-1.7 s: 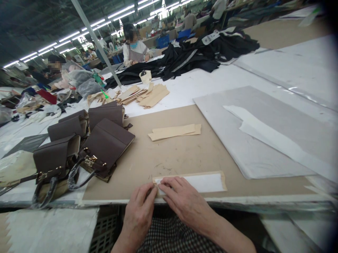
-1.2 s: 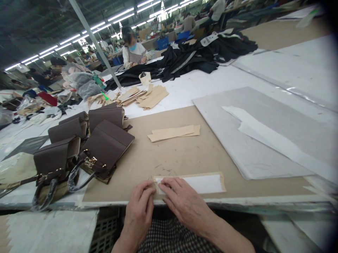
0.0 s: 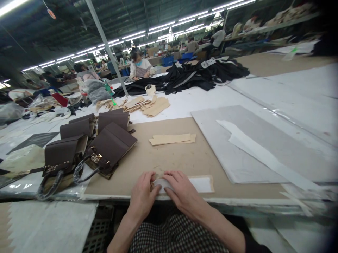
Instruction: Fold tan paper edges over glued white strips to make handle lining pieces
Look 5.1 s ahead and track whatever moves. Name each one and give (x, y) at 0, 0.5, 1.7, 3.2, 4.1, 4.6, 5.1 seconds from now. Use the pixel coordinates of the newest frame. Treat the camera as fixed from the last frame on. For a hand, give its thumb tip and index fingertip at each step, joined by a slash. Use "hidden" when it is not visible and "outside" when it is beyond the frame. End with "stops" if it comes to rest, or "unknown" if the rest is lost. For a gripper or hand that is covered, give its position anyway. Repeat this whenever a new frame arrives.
tan paper strip with white backing: (189, 183) (191, 182) (174, 190) (186, 190) (189, 193) (172, 193) (176, 193)
left hand: (157, 186)/(156, 176) (158, 188)/(154, 172) (147, 177)/(149, 181) (147, 181)/(149, 183) (148, 183)/(151, 179) (154, 189)/(158, 182) (159, 192)/(165, 181)
right hand: (167, 188)/(161, 179) (164, 189)/(166, 188) (158, 182)/(156, 183) (161, 186)/(154, 181) (158, 189)/(152, 183) (168, 190)/(164, 186) (180, 194)/(174, 187)

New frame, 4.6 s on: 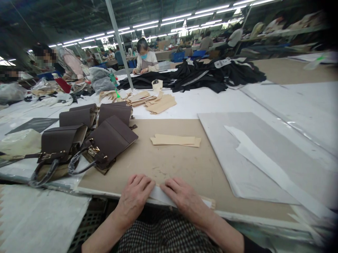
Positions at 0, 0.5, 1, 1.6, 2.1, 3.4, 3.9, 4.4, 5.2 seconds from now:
tan paper strip with white backing: (170, 198) (174, 199) (184, 203) (189, 205) (191, 206) (179, 198) (175, 196) (174, 197) (176, 199)
left hand: (151, 191)/(156, 184) (156, 195)/(164, 184) (164, 200)/(175, 191) (183, 207)/(188, 199) (195, 204)/(200, 198) (211, 199)/(214, 195) (207, 199)/(209, 202) (204, 206)/(210, 202) (210, 211)/(217, 204)
right hand: (166, 194)/(162, 190) (178, 201)/(173, 192) (195, 206)/(189, 199) (201, 210)/(195, 203) (209, 205)/(208, 197) (221, 202)/(217, 199) (219, 201)/(217, 202) (221, 210)/(214, 204) (227, 214)/(216, 202)

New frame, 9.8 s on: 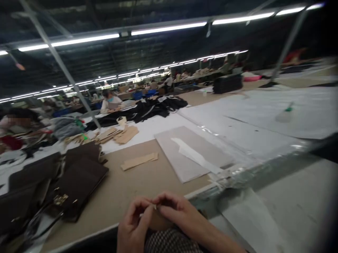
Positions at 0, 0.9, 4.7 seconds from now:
tan paper strip with white backing: (157, 220) (154, 229) (133, 204)
left hand: (151, 209)/(149, 211) (146, 216)/(148, 211) (95, 216)/(88, 219)
right hand: (158, 207)/(152, 205) (147, 215)/(149, 218) (170, 196)/(164, 194)

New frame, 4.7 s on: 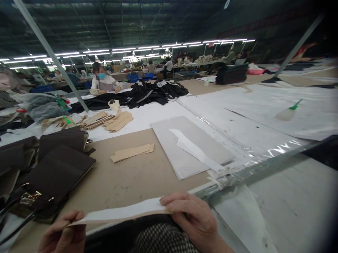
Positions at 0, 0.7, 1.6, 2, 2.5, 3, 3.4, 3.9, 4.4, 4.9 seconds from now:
tan paper strip with white backing: (123, 213) (121, 216) (122, 217) (128, 204) (135, 195) (136, 193) (138, 194) (143, 192) (142, 192) (139, 194)
left hand: (72, 225)/(65, 226) (76, 231)/(63, 232) (76, 217)/(74, 216) (90, 206)/(89, 205) (111, 197)/(108, 206) (125, 206)/(124, 191) (128, 210)/(125, 190) (130, 210)/(125, 190) (129, 207)/(123, 188) (114, 202)/(114, 194)
right hand: (173, 207)/(167, 210) (171, 215)/(166, 219) (165, 223)/(158, 218) (163, 193)/(164, 199) (162, 180)/(161, 180) (143, 197)/(142, 180) (141, 218)/(146, 184) (154, 212)/(161, 177) (169, 186)/(164, 179) (165, 181)/(163, 181)

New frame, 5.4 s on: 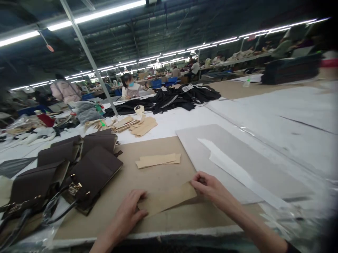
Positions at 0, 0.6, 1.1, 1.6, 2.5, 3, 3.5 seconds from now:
tan paper strip with white backing: (167, 198) (161, 171) (164, 203) outside outside outside outside
left hand: (144, 209)/(148, 196) (141, 169)/(142, 163) (162, 205)/(166, 201) outside/(156, 237) outside/(150, 242) outside (154, 252)/outside
right hand: (191, 180)/(195, 186) (180, 160)/(182, 159) (182, 187)/(175, 185) (170, 245)/(173, 240) (164, 252)/(156, 252) (158, 244)/outside (161, 237)/outside

